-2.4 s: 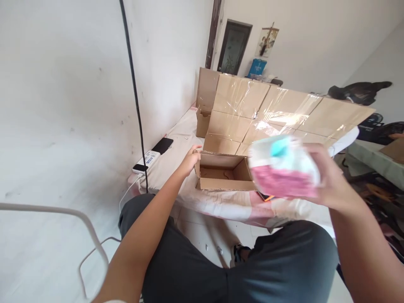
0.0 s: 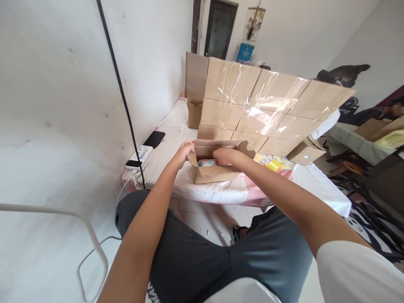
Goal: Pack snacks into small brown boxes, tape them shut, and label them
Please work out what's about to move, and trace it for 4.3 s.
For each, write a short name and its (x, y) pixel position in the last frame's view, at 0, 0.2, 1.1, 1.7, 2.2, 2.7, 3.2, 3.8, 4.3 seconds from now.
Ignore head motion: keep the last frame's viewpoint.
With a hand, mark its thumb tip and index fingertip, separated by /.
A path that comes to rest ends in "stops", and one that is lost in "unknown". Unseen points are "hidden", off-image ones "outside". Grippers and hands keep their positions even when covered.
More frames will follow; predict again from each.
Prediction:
orange and blue tape dispenser with yellow roll: (273, 167) (273, 167) (273, 167) (273, 167) (273, 167) (273, 167) (266, 171) (271, 176) (270, 182)
left hand: (195, 150)/(197, 143) (194, 143)/(197, 141) (202, 147)/(203, 148) (203, 150)/(201, 143) (195, 145)/(202, 144) (220, 170)/(225, 153) (222, 166)/(223, 153) (247, 173)/(245, 167) (271, 191)/(264, 196)
right hand: (219, 164)/(219, 168) (226, 152)/(221, 152) (260, 155)/(256, 149) (251, 166)/(243, 156) (245, 166)/(246, 149) (248, 160)/(252, 150) (273, 165)/(272, 167) (276, 175)/(270, 172) (278, 193)/(266, 190)

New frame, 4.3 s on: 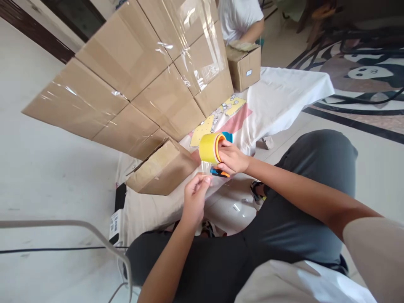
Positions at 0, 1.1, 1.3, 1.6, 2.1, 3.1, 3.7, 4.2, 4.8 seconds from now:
small brown cardboard box: (162, 169) (162, 169) (162, 169) (162, 169) (162, 169) (165, 167) (166, 168) (169, 176) (241, 76)
orange and blue tape dispenser with yellow roll: (215, 153) (226, 140) (229, 137) (221, 132) stops
strip of clear tape: hidden hidden (244, 195) (236, 191) (209, 176) (140, 160) (173, 165) hidden hidden

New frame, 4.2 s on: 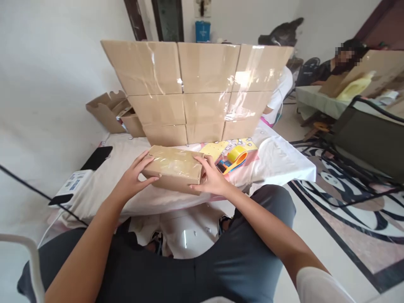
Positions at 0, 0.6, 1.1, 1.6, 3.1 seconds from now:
small brown cardboard box: (174, 169) (279, 137) (285, 136) (267, 120) hidden
small brown cardboard box: (107, 113) (107, 113) (107, 113) (107, 113) (99, 106)
left hand: (158, 176)/(155, 157) (181, 175)/(180, 155) (188, 195)/(199, 179) (188, 200)/(199, 181) (119, 114)/(95, 111)
right hand: (191, 187)/(194, 156) (288, 164)/(318, 142) (280, 145)/(302, 137) (265, 128)/(265, 125) (131, 132)/(137, 122)

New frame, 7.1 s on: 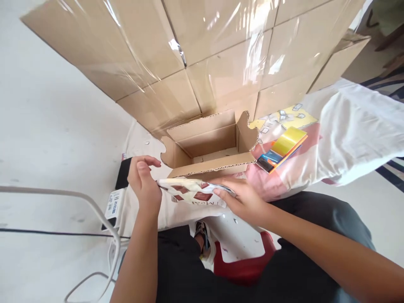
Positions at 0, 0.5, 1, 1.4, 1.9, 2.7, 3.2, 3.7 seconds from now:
small brown cardboard box: (208, 147) (211, 168) (211, 160) (211, 161) (222, 168) (223, 164) (213, 163) (208, 150)
white snack bag with brown squares: (196, 192) (199, 110) (196, 164) (214, 165) (214, 165) (214, 165) hidden hidden
left hand: (140, 163)/(154, 164) (175, 161)/(173, 164) (174, 168)/(171, 173) (182, 174)/(172, 151) (229, 201)/(210, 165) (204, 165)/(190, 135) (222, 179)/(210, 160) (215, 163)/(208, 142)
right hand: (214, 188)/(202, 185) (253, 121)/(233, 111) (213, 159)/(214, 161) (247, 128)/(242, 126) (254, 144)/(239, 154) (242, 152)/(241, 129) (306, 144)/(313, 132) unknown

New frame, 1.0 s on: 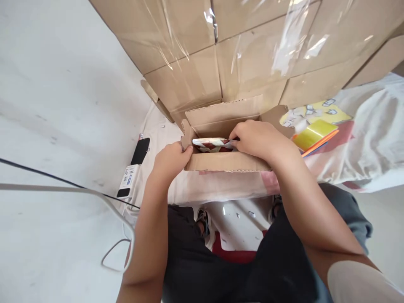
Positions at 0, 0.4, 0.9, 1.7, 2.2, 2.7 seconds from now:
small brown cardboard box: (229, 143) (229, 143) (242, 149) (240, 149) (229, 148) (225, 135)
white snack bag with brown squares: (213, 145) (234, 143) (234, 143) (234, 143) hidden hidden
left hand: (190, 147)/(186, 153) (199, 153)/(191, 130) (244, 182)/(227, 147) (221, 146)/(212, 114) (237, 164)/(227, 144) (232, 148)/(228, 126)
right hand: (231, 143)/(231, 146) (280, 105)/(272, 105) (284, 123)/(261, 138) (265, 137)/(268, 112) (338, 138)/(350, 125) unknown

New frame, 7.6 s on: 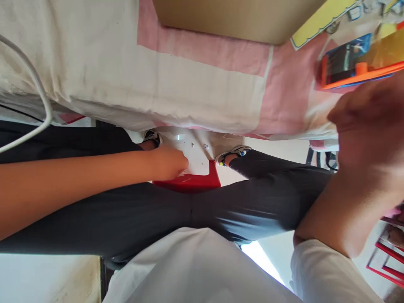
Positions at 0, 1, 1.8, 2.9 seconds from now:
strip of clear tape: (217, 161) (211, 176) (205, 170) hidden
left hand: (175, 172)/(174, 177) (208, 178)/(206, 178) (209, 170)/(204, 170) (191, 174)/(192, 173)
right hand: (386, 78)/(387, 105) (225, 172)/(230, 180) (228, 167)/(227, 173) unknown

